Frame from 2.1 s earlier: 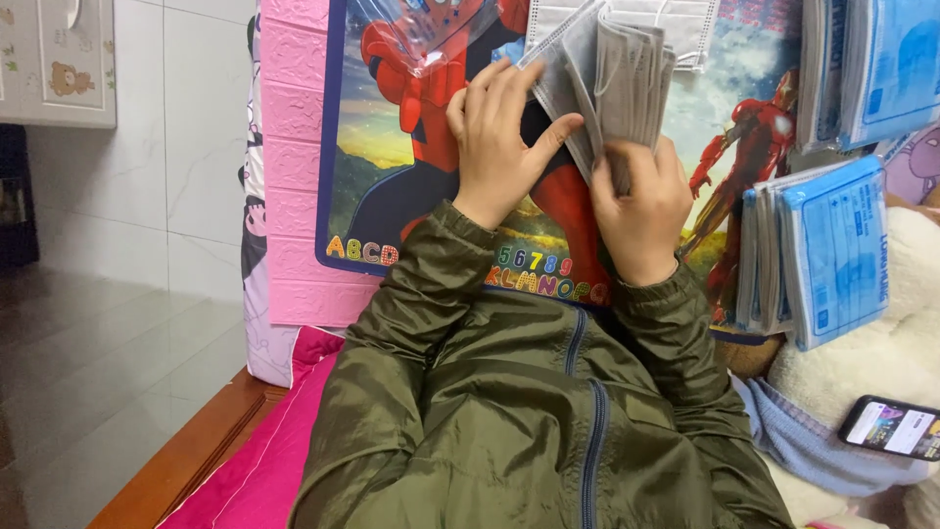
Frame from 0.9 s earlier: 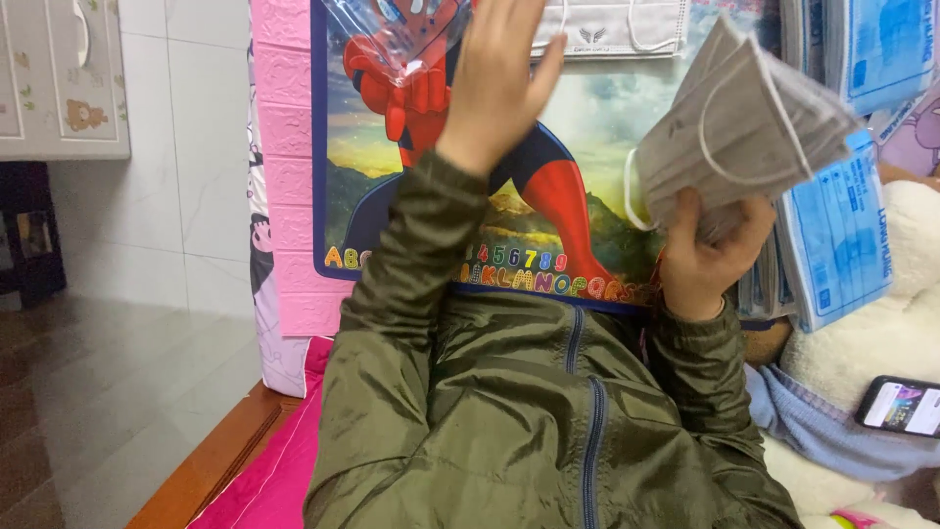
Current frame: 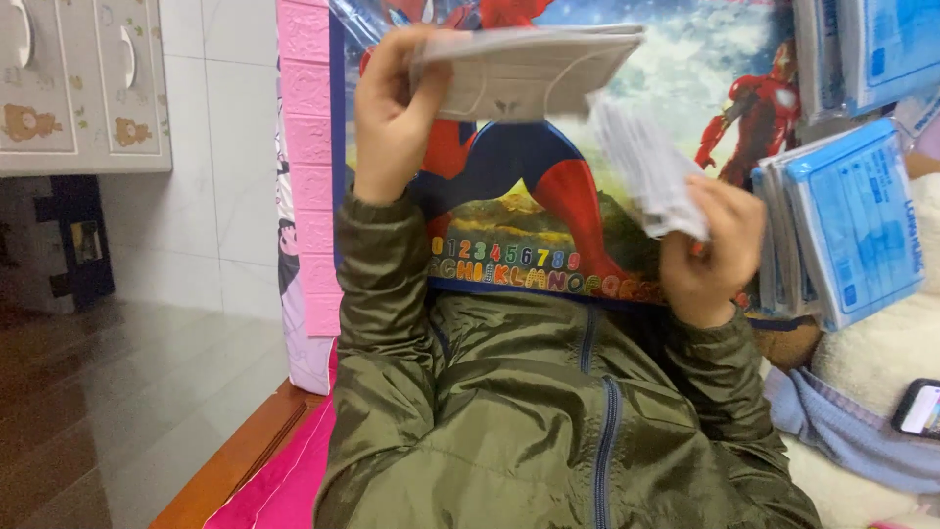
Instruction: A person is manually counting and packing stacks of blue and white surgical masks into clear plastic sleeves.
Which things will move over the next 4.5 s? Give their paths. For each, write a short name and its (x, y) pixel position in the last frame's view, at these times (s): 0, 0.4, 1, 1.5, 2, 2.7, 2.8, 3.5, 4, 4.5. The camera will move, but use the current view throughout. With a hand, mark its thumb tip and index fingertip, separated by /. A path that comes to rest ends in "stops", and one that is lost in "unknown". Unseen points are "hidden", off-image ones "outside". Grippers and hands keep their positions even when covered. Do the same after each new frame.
stack of grey-white face masks: (646, 165) (647, 130) (606, 159) (493, 124) stops
stack of grey-white face masks: (529, 73) (458, 85) (474, 134) (546, 174) (564, 147) (580, 145) (576, 145) (586, 143) (578, 157) (574, 157)
left hand: (453, 78)/(440, 44) (412, 140)/(390, 160) (421, 172)/(400, 186) (481, 189)/(457, 210) (535, 182)/(543, 185) (564, 199)/(568, 173) (561, 197)/(565, 162) (562, 199)/(579, 157) (545, 181)/(557, 159) (547, 189)/(560, 187)
right hand: (671, 208)/(687, 188) (674, 201)/(681, 151) (624, 202)/(641, 157) (626, 196)/(657, 125) (599, 188)/(648, 134) (615, 164)/(619, 153) (618, 179)/(633, 148) (577, 207)/(594, 157) (673, 180)/(689, 150) (594, 194)/(667, 112)

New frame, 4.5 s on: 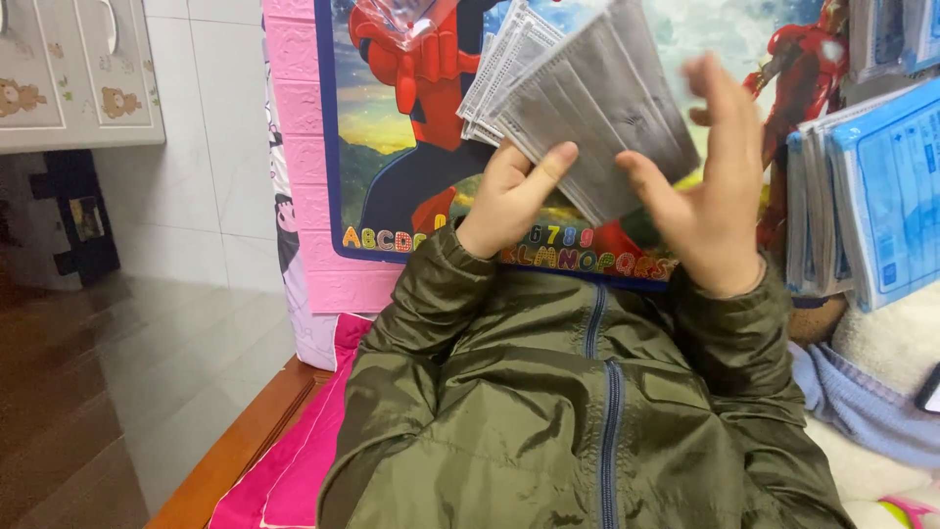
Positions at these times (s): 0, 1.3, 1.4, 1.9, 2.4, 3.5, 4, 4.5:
stack of grey-white face masks: (499, 66) (499, 66) (499, 66) (499, 66) (639, 117) (654, 170) hidden hidden
stack of grey-white face masks: (595, 115) (545, 106) (552, 108) (544, 109) (452, 107) (601, 120) (603, 130) (625, 40)
left hand: (565, 153)/(579, 150) (494, 98)/(493, 79) (498, 99)/(499, 79) (491, 97)/(491, 78) (412, 129)/(413, 90) (512, 164)/(490, 101) (532, 166)/(538, 130) (557, 75)/outside
right hand: (617, 157)/(706, 56) (651, 131)/(656, 118) (633, 137)/(633, 121) (607, 142)/(620, 120) (563, 188)/(571, 142) (686, 107)/(714, 77) (651, 156)/(685, 95) (680, 80)/outside

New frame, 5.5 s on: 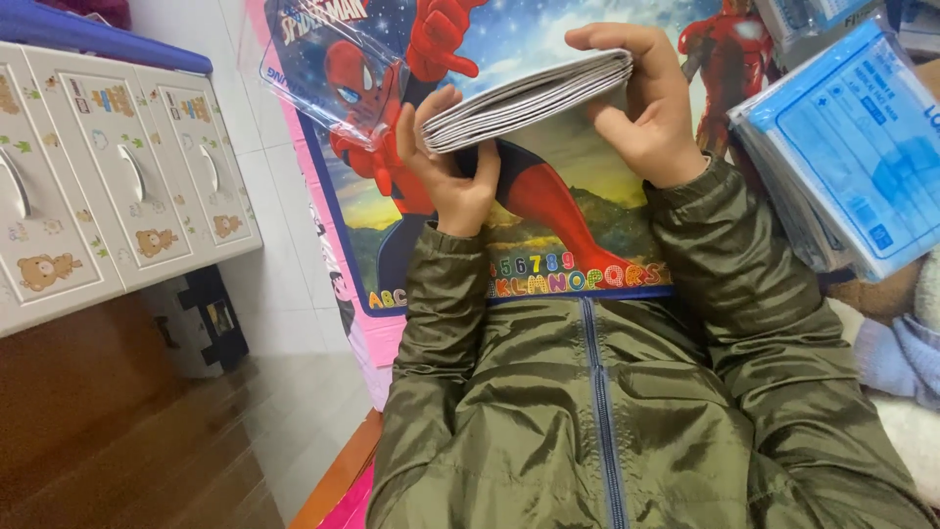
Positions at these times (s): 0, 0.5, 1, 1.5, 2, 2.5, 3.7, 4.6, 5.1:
stack of grey-white face masks: (529, 100) (531, 105) (536, 120) (546, 105) (557, 98) (535, 80) (530, 109) (545, 123) (536, 117)
left hand: (489, 138)/(411, 107) (498, 147)/(432, 109) (498, 153)/(455, 112) (492, 139)/(449, 96) (513, 122)/(492, 108) (492, 115)/(453, 66) (474, 158)/(443, 155) (499, 179)/(497, 126) (421, 172)/(398, 142)
right hand: (599, 107)/(596, 44) (656, 56)/(607, 38) (633, 64)/(606, 74) (676, 86)/(655, 10) (637, 79)/outside (579, 101)/outside (581, 100)/(596, 64) (581, 102)/(605, 65) (584, 102)/(605, 64)

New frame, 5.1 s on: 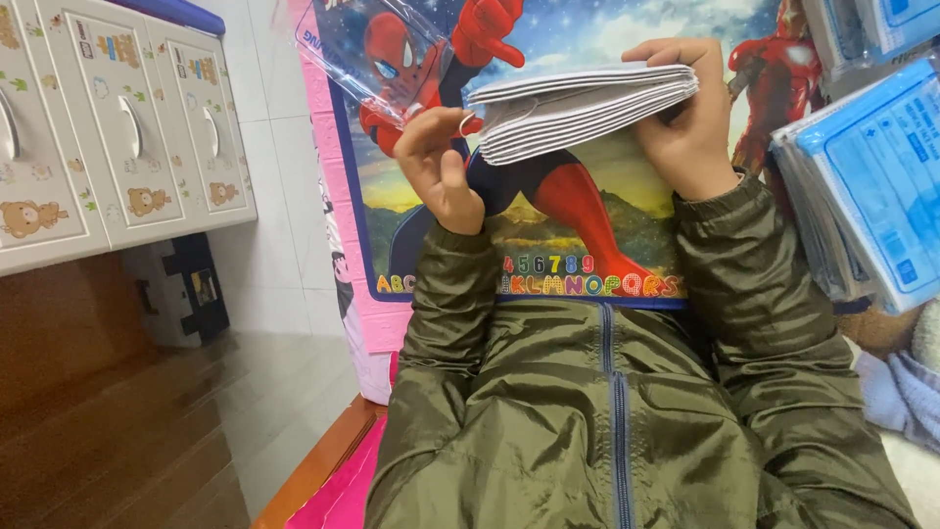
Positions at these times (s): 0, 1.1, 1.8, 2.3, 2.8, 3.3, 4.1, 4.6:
stack of grey-white face masks: (580, 112) (577, 109) (561, 80) (578, 95) (580, 98) (572, 100) (572, 87) (568, 89)
left hand: (453, 155)/(435, 120) (532, 177)/(440, 61) (502, 115)/(498, 87) (483, 106)/(514, 93) (482, 108)/(512, 97) (482, 110)/(513, 99) (482, 108)/(509, 83) (476, 105)/(495, 78)
right hand: (626, 104)/(659, 66) (624, 107)/(656, 64) (689, 84)/(704, 14) (678, 95)/(668, 33) (658, 110)/(676, 35) (612, 96)/(632, 32) (652, 102)/(649, 105) (635, 108)/(630, 87)

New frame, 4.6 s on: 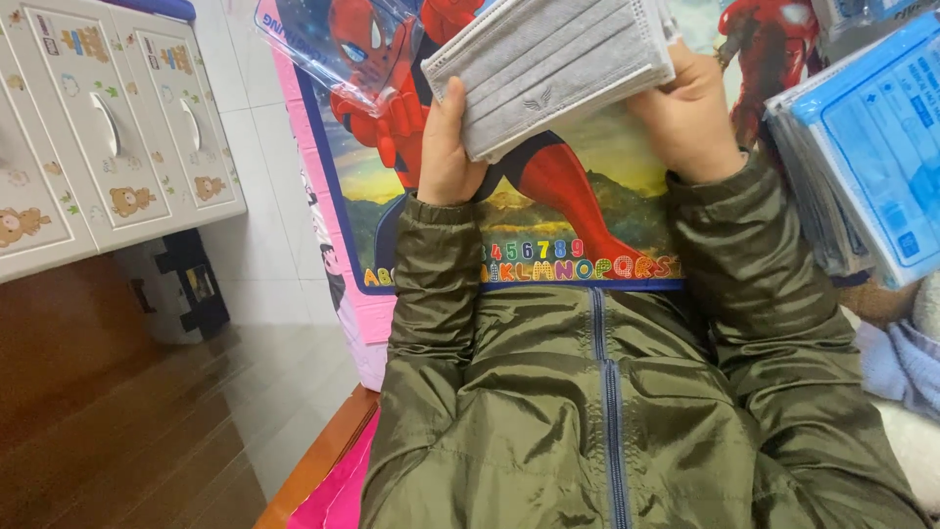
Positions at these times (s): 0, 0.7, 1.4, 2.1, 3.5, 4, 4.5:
stack of grey-white face masks: (551, 66) (535, 59) (568, 79) (569, 75) (572, 106) (565, 125) (557, 113)
left hand: (453, 88)/(473, 57) (466, 103)/(466, 67) (525, 119)/(456, 49) (507, 120)/(452, 93) (508, 160)/(454, 130) (496, 141)/(484, 117) (498, 134)/(476, 89)
right hand: (624, 83)/(617, 60) (701, 52)/outside (608, 91)/outside (612, 99)/(644, 21) (607, 99)/(649, 52) (603, 158)/(599, 102) (588, 140)/(563, 86)

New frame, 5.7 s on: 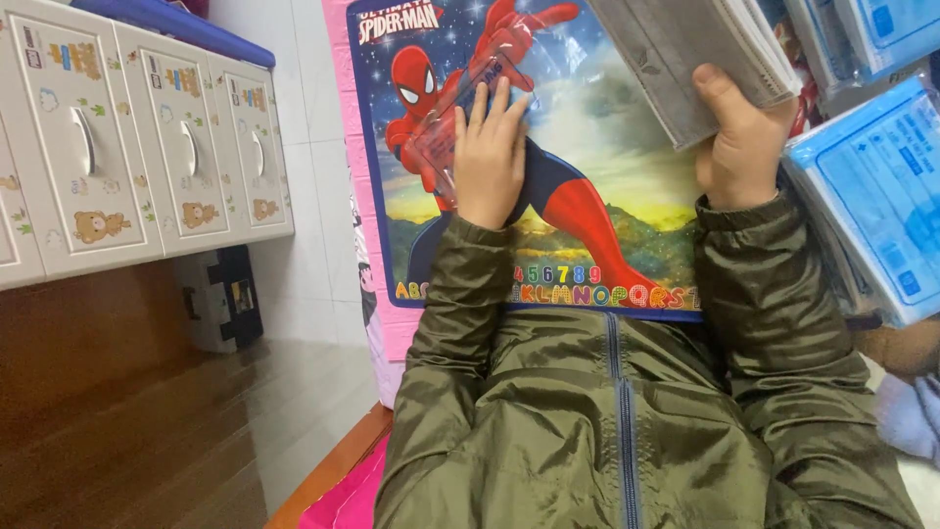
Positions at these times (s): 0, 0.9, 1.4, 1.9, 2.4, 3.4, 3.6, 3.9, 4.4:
stack of grey-white face masks: (698, 51) (677, 66) (638, 84) (623, 92) (616, 99) (582, 113) (583, 110) (586, 113) (554, 111)
clear plastic sleeve: (467, 125) (507, 156) (435, 104) (434, 103) (435, 103) (423, 106) (428, 103) (425, 92) (410, 79)
left hand: (525, 128)/(525, 96) (562, 179)/(549, 167) (516, 130)/(506, 103) (512, 119)/(505, 120) (509, 118)/(502, 121) (475, 174)/(427, 146) (451, 179)/(456, 154) (461, 142)/(496, 129) (518, 119)/(505, 101)
right hand: (699, 82)/(743, 31) (697, 78)/(718, 42) (683, 98)/(684, 54) (652, 115)/(662, 49) (642, 122)/(651, 63) (617, 135)/(619, 87) (618, 132)/(620, 92) (622, 135)/(622, 103) (592, 161)/(595, 109)

